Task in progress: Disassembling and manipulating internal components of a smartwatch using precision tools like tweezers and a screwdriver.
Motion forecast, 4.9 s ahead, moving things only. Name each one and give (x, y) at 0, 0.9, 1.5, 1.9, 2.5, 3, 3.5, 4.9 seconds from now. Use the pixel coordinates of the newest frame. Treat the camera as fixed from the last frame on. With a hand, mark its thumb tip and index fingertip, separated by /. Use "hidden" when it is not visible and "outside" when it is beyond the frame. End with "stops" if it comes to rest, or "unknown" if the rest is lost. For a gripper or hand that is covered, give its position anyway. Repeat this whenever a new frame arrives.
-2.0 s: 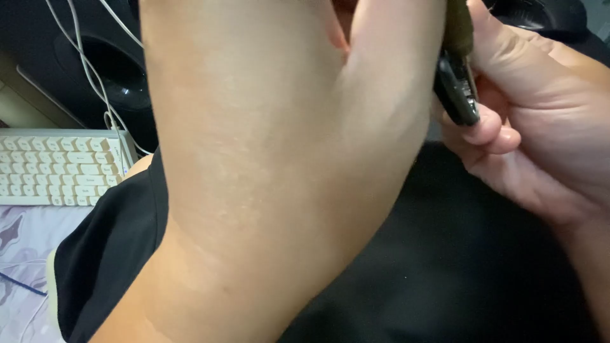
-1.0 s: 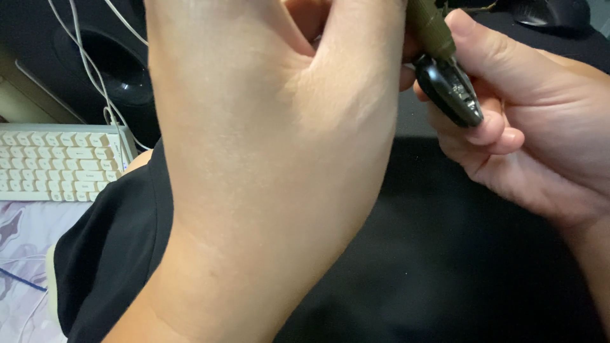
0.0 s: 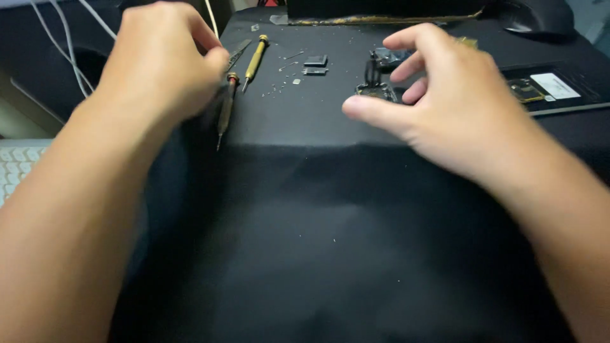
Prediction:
open smartwatch case: (376, 93) (373, 125) stops
curved metal tweezers: (234, 57) (271, 25) (297, 69) (295, 71) (293, 73) (297, 73) stops
smartwatch logic board with flex cables: (376, 92) (372, 125) stops
left hand: (219, 53)/(222, 57) (272, 7)/outside (318, 76)/(293, 63) (313, 74)/(288, 64) (313, 75)/(287, 67) (314, 75)/(292, 66) (312, 72)/(307, 78) (313, 71)/(317, 89)
right hand: (351, 108)/(384, 54) (376, 145)/(372, 73) (380, 146)/(370, 80) (383, 145)/(369, 83) (383, 144)/(367, 86) (384, 141)/(367, 87) stops

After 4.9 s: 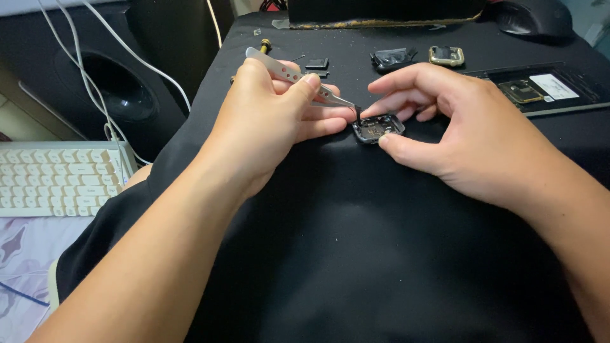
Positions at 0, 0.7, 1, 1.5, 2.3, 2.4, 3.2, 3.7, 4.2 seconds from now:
curved metal tweezers: (302, 81) (301, 77) (303, 82) (303, 76) (300, 72) (306, 74) (303, 73) (304, 73) (290, 56)
small thin black watch component: hidden hidden hidden hidden hidden hidden hidden (370, 117) (368, 91)
left hand: (318, 75)/(322, 93) (315, 74)/(303, 71) (316, 74)/(313, 82) (316, 74)/(303, 72) (314, 70)/(298, 70) (318, 72)/(302, 70) (319, 72)/(303, 70) (317, 69)/(301, 67) (300, 48)/(289, 50)

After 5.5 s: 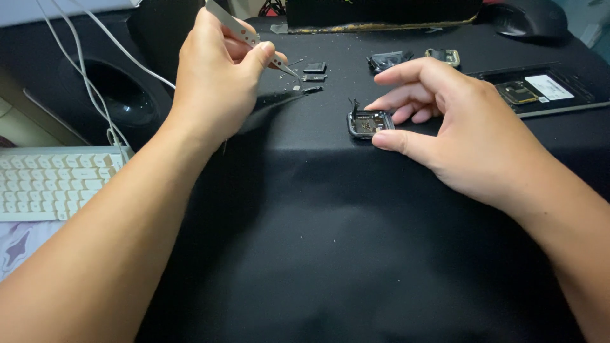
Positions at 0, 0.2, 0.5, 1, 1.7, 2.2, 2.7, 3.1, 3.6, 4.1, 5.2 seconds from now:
curved metal tweezers: (254, 40) (236, 28) (203, 44) (212, 54) (222, 48) (242, 6) outside (214, 30) (284, 124) (194, 75) (250, 65)
left hand: (269, 46)/(250, 35) (251, 29)/(230, 18) (204, 25)/(203, 37) (217, 34)/(225, 53) (213, 11)/(222, 36) outside outside (243, 29)/(219, 27) (297, 123)/(280, 132) (222, 93)/(203, 90) (248, 73)/(249, 78)

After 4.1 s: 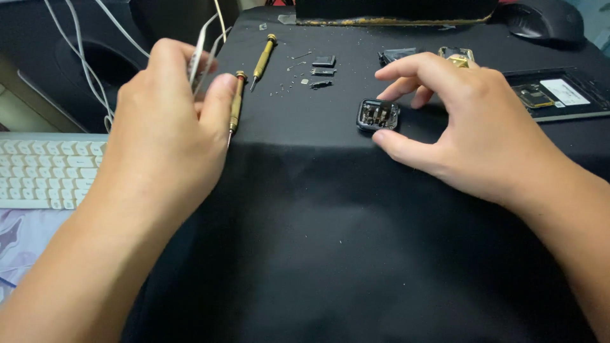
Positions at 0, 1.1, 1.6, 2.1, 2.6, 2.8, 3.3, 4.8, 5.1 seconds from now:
curved metal tweezers: (200, 62) (260, 54) (269, 77) (273, 83) (274, 78) (272, 82) (274, 85) (269, 81) (269, 78)
left hand: (230, 82)/(208, 78) (257, 63)/(257, 67) (274, 78)/(277, 79) (278, 81)/(279, 83) (273, 78)/(277, 79) (272, 80)/(276, 84) (277, 82)/(281, 84) (271, 82)/(276, 86) (272, 79)/(276, 82)
right hand: (380, 143)/(380, 82) (371, 151)/(384, 109) (387, 142)/(382, 74) (388, 142)/(380, 79) (388, 138)/(386, 78) (388, 137)/(387, 79) (388, 137)/(388, 77) (395, 136)/(389, 77) (382, 144)/(389, 78)

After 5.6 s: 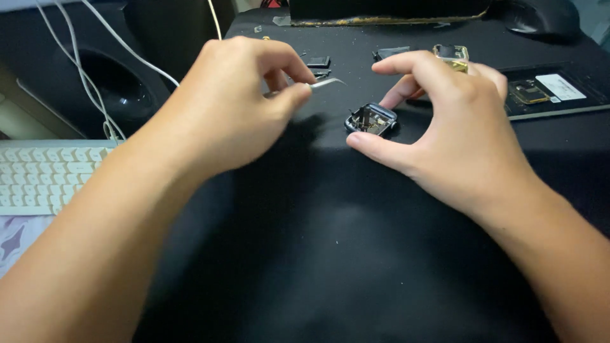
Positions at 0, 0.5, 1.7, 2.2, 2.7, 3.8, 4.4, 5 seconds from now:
curved metal tweezers: (295, 90) (315, 101) (343, 98) (335, 101) (344, 103) (316, 116) (298, 91) (312, 61)
smartwatch logic board with flex cables: (370, 122) (371, 120) (370, 119) (370, 118) (370, 118) (365, 118) (353, 94) (366, 79)
left hand: (306, 87)/(311, 92) (320, 100)/(326, 106) (318, 95)/(325, 109) (316, 100)/(324, 111) (322, 105)/(330, 122) (316, 112)/(327, 122) (306, 88)/(312, 94) (304, 59)/(310, 62)
right hand: (355, 142)/(377, 74) (358, 142)/(382, 66) (360, 145)/(381, 70) (356, 145)/(380, 75) (358, 146)/(381, 75) (358, 142)/(379, 75) (360, 141)/(377, 80) (367, 143)/(388, 82)

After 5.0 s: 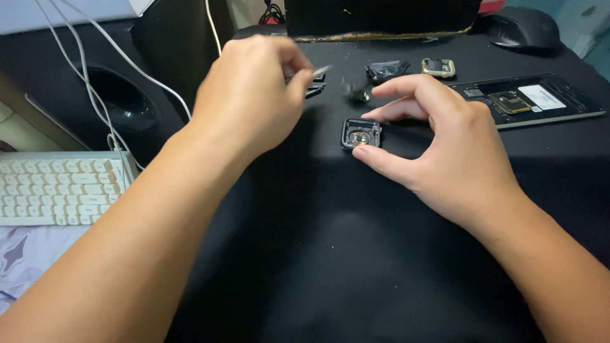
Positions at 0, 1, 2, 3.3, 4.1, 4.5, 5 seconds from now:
curved metal tweezers: (305, 77) (277, 136) (290, 129) (324, 91) (308, 99) (321, 112) (308, 136)
smartwatch logic board with flex cables: (356, 93) (352, 104) (342, 98) (378, 87) (380, 94) (374, 105) (371, 111)
left hand: (297, 75)/(304, 78) (283, 136)/(285, 142) (284, 132)/(297, 136) (357, 98)/(348, 133) (347, 116)/(336, 122) (336, 109)/(326, 133) (324, 136)/(337, 129)
right hand: (358, 153)/(375, 97) (361, 117)/(339, 83) (352, 90)/(338, 75) (391, 73)/(400, 38) (386, 93)/(397, 52) (381, 107)/(390, 64) (377, 113)/(386, 73)

